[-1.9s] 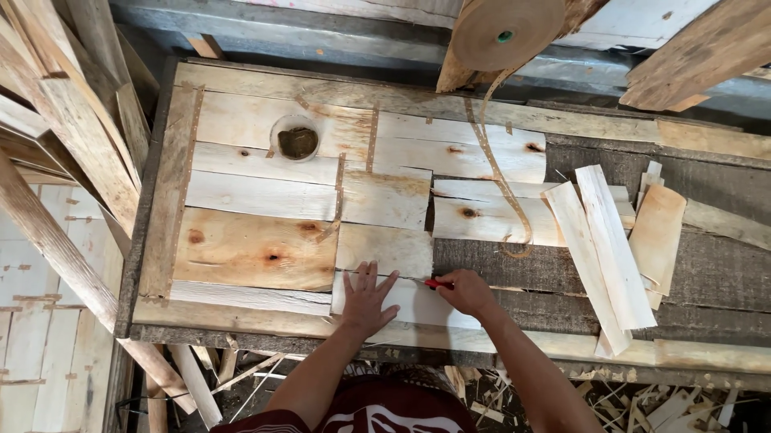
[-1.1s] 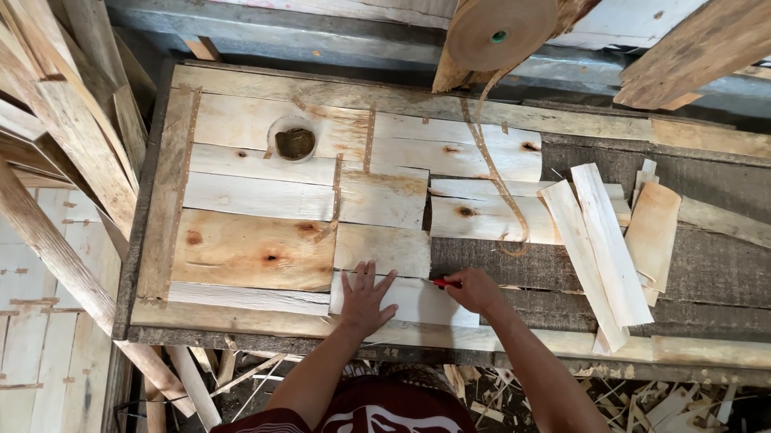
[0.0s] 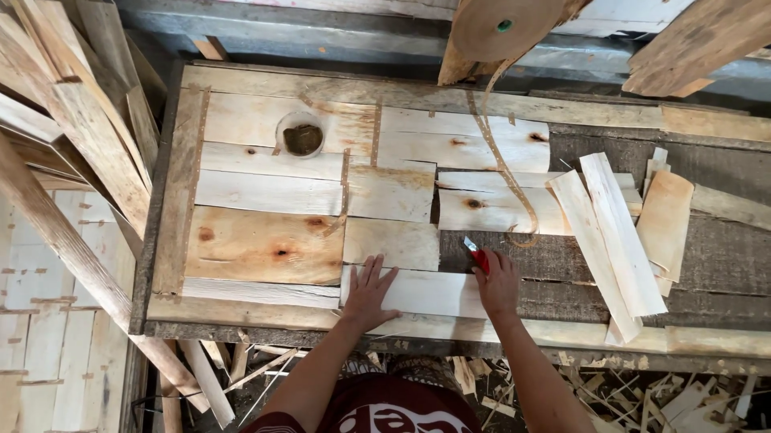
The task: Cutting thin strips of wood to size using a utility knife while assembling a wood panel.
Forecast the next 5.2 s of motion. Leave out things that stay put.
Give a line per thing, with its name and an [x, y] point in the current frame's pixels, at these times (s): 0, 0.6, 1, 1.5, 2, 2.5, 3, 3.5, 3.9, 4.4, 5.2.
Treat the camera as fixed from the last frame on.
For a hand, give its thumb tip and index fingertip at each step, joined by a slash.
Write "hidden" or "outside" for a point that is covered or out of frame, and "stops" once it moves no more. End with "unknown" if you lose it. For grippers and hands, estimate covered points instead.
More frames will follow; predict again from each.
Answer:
red utility knife: [478, 256] [488, 266] [488, 266] [488, 266] [488, 266] [488, 266] [488, 266] [482, 259] [430, 222] [428, 220] [423, 227]
left hand: [401, 316]/[395, 266] [398, 305]/[394, 266] [398, 305]/[394, 266] [398, 306]/[393, 266] [396, 306]/[397, 271] [404, 304]/[412, 249] [402, 305]/[411, 249] [402, 299]/[409, 248] [404, 300]/[403, 238] stops
right hand: [473, 269]/[486, 250] [447, 294]/[466, 269] [443, 298]/[451, 275] [423, 290]/[431, 265] [416, 285]/[422, 253] [415, 290]/[422, 257] [415, 290]/[421, 258] [480, 271]/[488, 255] [426, 237]/[429, 222] [433, 234]/[432, 216] [427, 236]/[419, 229]

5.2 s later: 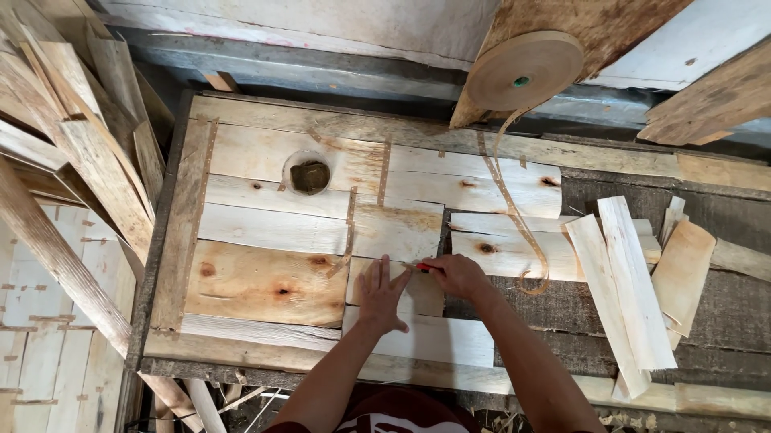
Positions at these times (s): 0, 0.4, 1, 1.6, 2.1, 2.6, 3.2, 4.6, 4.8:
red utility knife: [428, 267] [428, 267] [423, 268] [423, 268] [424, 267] [425, 266] [430, 267] [447, 269] [448, 267]
right hand: [431, 271]/[423, 262] [429, 269]/[421, 260] [426, 270]/[417, 263] [426, 271]/[415, 264] [428, 268]/[417, 261] [429, 270]/[420, 264] [435, 270]/[429, 265] [452, 271]/[444, 268] [452, 271]/[444, 267]

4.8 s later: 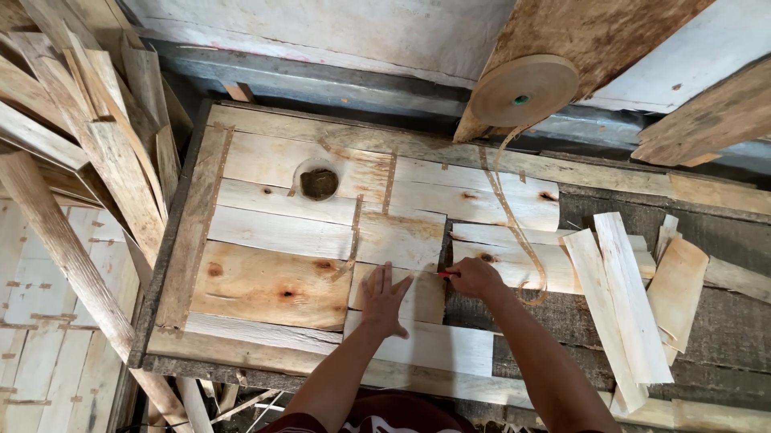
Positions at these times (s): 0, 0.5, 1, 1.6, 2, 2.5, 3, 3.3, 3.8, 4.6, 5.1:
red utility knife: [451, 273] [452, 273] [454, 274] [449, 303] [441, 288] [443, 290] [427, 292] [428, 291] [430, 294] stops
right hand: [454, 278]/[446, 274] [454, 277]/[449, 272] [463, 278]/[453, 275] [450, 314]/[452, 295] [443, 295]/[443, 280] [445, 296]/[448, 279] [430, 284]/[433, 271] [431, 275]/[432, 270] [422, 266]/[417, 240] [443, 276]/[442, 266] [441, 290]/[449, 276]

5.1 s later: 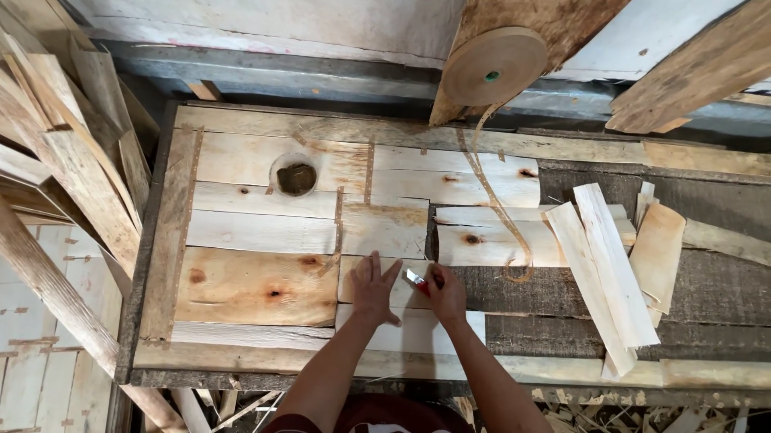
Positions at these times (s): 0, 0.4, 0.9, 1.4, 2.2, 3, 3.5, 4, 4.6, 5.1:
red utility knife: [422, 285] [425, 286] [431, 285] [447, 285] [451, 297] stops
left hand: [399, 327]/[399, 258] [399, 326]/[399, 258] [401, 324]/[398, 258] [402, 323]/[398, 259] [404, 324]/[397, 261] [404, 324]/[396, 262] [397, 318]/[397, 265] [394, 309]/[388, 274] [329, 265]/[318, 271] [330, 256]/[329, 256]
right hand: [428, 278]/[434, 263] [439, 280]/[436, 266] [429, 297]/[430, 278] [438, 295]/[453, 279] [414, 306]/[417, 280] [413, 302]/[416, 274] [434, 294]/[430, 273] [405, 300]/[405, 280] [402, 297]/[403, 280] [353, 273]/[356, 262]

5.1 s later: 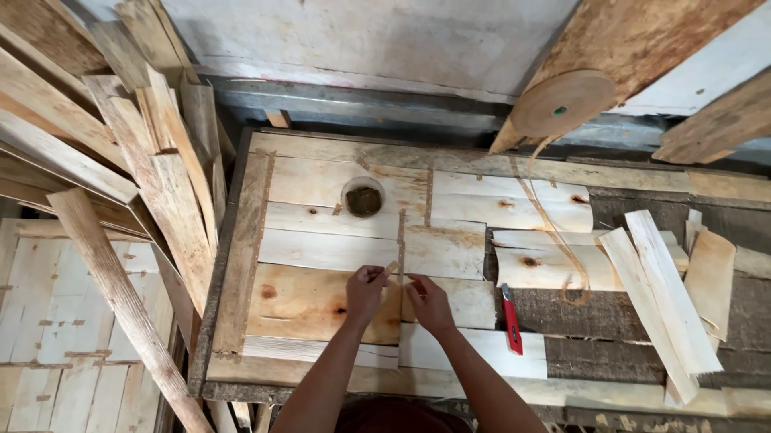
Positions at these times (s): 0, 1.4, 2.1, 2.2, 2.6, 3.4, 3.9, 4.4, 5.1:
short strip of brown paper tape: [393, 269] [370, 202] [372, 204] [370, 204] [365, 216] [375, 239] [400, 271] [401, 280] [403, 280]
left hand: [386, 270]/[384, 270] [361, 200]/[360, 196] [363, 200]/[360, 198] [366, 204]/[360, 200] [359, 226]/[352, 219] [362, 254]/[365, 246] [385, 285]/[388, 278] [398, 301]/[398, 294] [398, 301]/[398, 295]
right hand: [409, 286]/[410, 276] [369, 208]/[383, 204] [369, 207]/[386, 208] [368, 208]/[386, 209] [367, 207]/[383, 210] [380, 234]/[388, 220] [418, 255]/[420, 253] [420, 267]/[420, 263] [413, 269]/[417, 262]

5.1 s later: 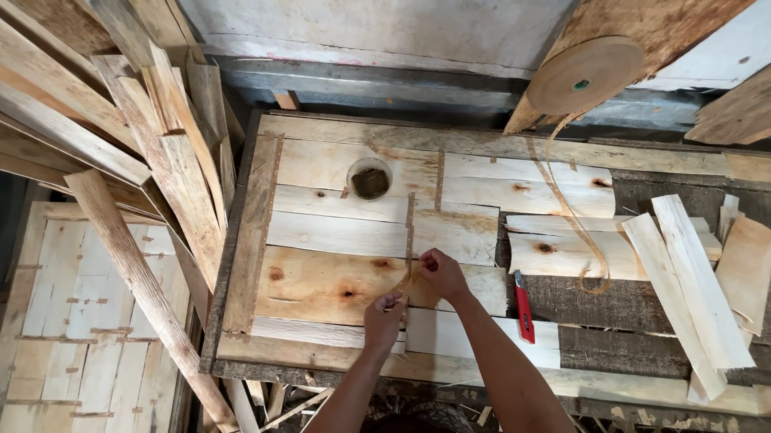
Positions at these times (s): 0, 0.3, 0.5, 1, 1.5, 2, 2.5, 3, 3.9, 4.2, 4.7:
left hand: [401, 301]/[401, 295] [411, 301]/[405, 297] [413, 299]/[407, 296] [411, 301]/[407, 297] [410, 301]/[407, 299] [402, 293]/[400, 282] [403, 299]/[406, 276] [399, 299]/[406, 275] [398, 296]/[412, 267] stops
right hand: [418, 268]/[422, 261] [415, 260]/[419, 251] [412, 255]/[417, 248] [412, 257]/[415, 250] [411, 255]/[414, 250] [413, 258]/[414, 250] [414, 257]/[413, 250] [426, 260]/[424, 253] [454, 278]/[491, 262] [454, 277]/[489, 262] [425, 270]/[427, 261]

